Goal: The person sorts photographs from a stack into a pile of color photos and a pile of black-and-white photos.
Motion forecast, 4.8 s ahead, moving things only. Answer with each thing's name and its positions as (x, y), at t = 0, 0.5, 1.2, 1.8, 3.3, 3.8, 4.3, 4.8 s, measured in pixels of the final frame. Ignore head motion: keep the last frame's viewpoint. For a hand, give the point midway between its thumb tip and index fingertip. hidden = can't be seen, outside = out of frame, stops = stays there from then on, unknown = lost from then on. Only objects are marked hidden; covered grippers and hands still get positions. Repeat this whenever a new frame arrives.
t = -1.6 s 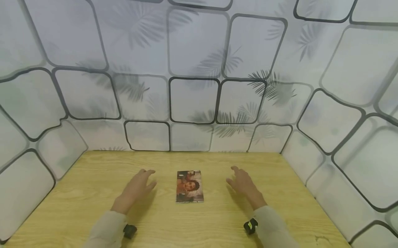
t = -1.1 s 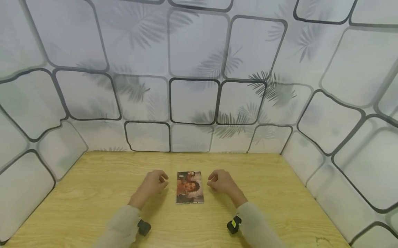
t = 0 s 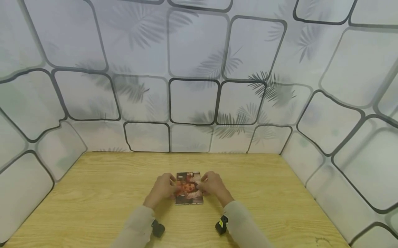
reddish color portrait photo: (189, 188) (189, 187) (192, 183) (200, 180) (213, 173) (216, 166) (218, 170) (219, 174)
left hand: (177, 185) (178, 186) (181, 183) (190, 181) (202, 174) (208, 166) (208, 170) (209, 174)
right hand: (200, 183) (200, 184) (202, 180) (211, 176) (225, 172) (227, 166) (229, 169) (231, 172)

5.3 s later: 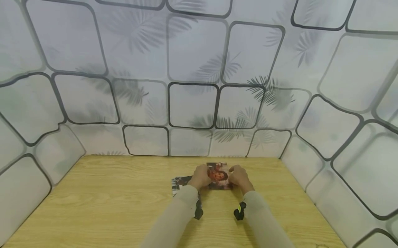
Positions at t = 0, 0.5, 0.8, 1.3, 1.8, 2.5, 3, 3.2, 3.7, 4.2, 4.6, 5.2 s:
color photo of person in white: (182, 183) (182, 183) (182, 183) (182, 183) (182, 183) (184, 192) (182, 193) (183, 194) (183, 193) (181, 195) (180, 194) (180, 191)
left hand: (210, 178) (210, 178) (209, 174) (199, 176) (186, 183) (177, 187) (174, 188) (174, 188) (173, 190) (173, 186) stops
right hand: (231, 175) (231, 174) (231, 173) (216, 174) (204, 180) (200, 185) (198, 186) stops

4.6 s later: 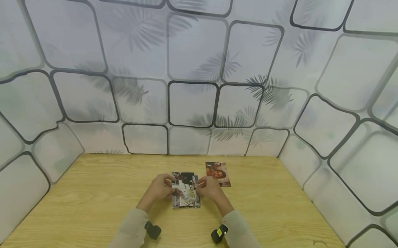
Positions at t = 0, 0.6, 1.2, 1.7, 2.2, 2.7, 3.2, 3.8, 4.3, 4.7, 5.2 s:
color photo of person in white: (185, 189) (185, 187) (188, 188) (191, 188) (200, 193) (213, 195) (224, 202) (227, 205) (224, 196) (221, 181) (219, 172)
left hand: (174, 186) (176, 184) (179, 185) (181, 187) (189, 190) (202, 193) (213, 199) (216, 201) (213, 193) (210, 180) (209, 174)
right hand: (197, 187) (196, 185) (199, 186) (201, 186) (209, 188) (221, 192) (232, 197) (235, 200) (233, 193) (229, 180) (228, 171)

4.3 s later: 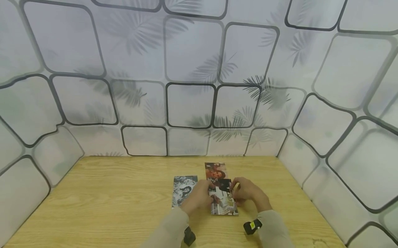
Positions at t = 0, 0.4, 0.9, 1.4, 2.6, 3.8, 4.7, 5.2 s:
color photo of person in white: (223, 196) (219, 182) (218, 173) (217, 173) (215, 171) stops
left hand: (212, 193) (209, 180) (208, 174) (210, 175) (210, 170) (174, 183) (171, 188) (172, 189)
right hand: (232, 193) (228, 180) (227, 171) (226, 173) (225, 170) (200, 183) (199, 186) (198, 186)

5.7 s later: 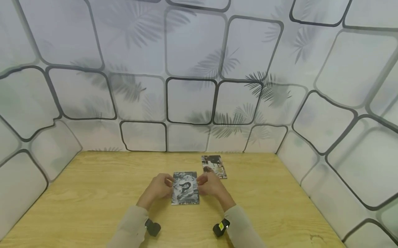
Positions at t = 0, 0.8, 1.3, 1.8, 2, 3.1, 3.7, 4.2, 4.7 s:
black-and-white portrait photo: (185, 188) (186, 186) (189, 183) (194, 182) (196, 182) (216, 194) (223, 195) (228, 196) (227, 197)
left hand: (173, 186) (176, 182) (178, 180) (182, 182) (183, 183) (205, 193) (212, 195) stops
right hand: (197, 185) (197, 186) (199, 181) (202, 180) (203, 180) (225, 190) (232, 192) stops

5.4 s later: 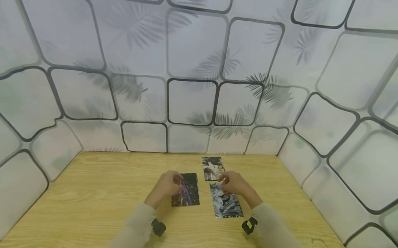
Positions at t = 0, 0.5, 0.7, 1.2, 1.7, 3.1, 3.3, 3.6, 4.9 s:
night city lights photo: (185, 189) (185, 189) (185, 189) (184, 189) (185, 188) (183, 188) (183, 186) (183, 185) (194, 176)
left hand: (183, 183) (171, 183) (171, 184) (173, 184) (174, 184) (170, 182) (171, 181) (172, 179) (183, 176)
right hand: (219, 185) (201, 182) (198, 183) (195, 187) (195, 188) (196, 187) (196, 186) (195, 181) (203, 175)

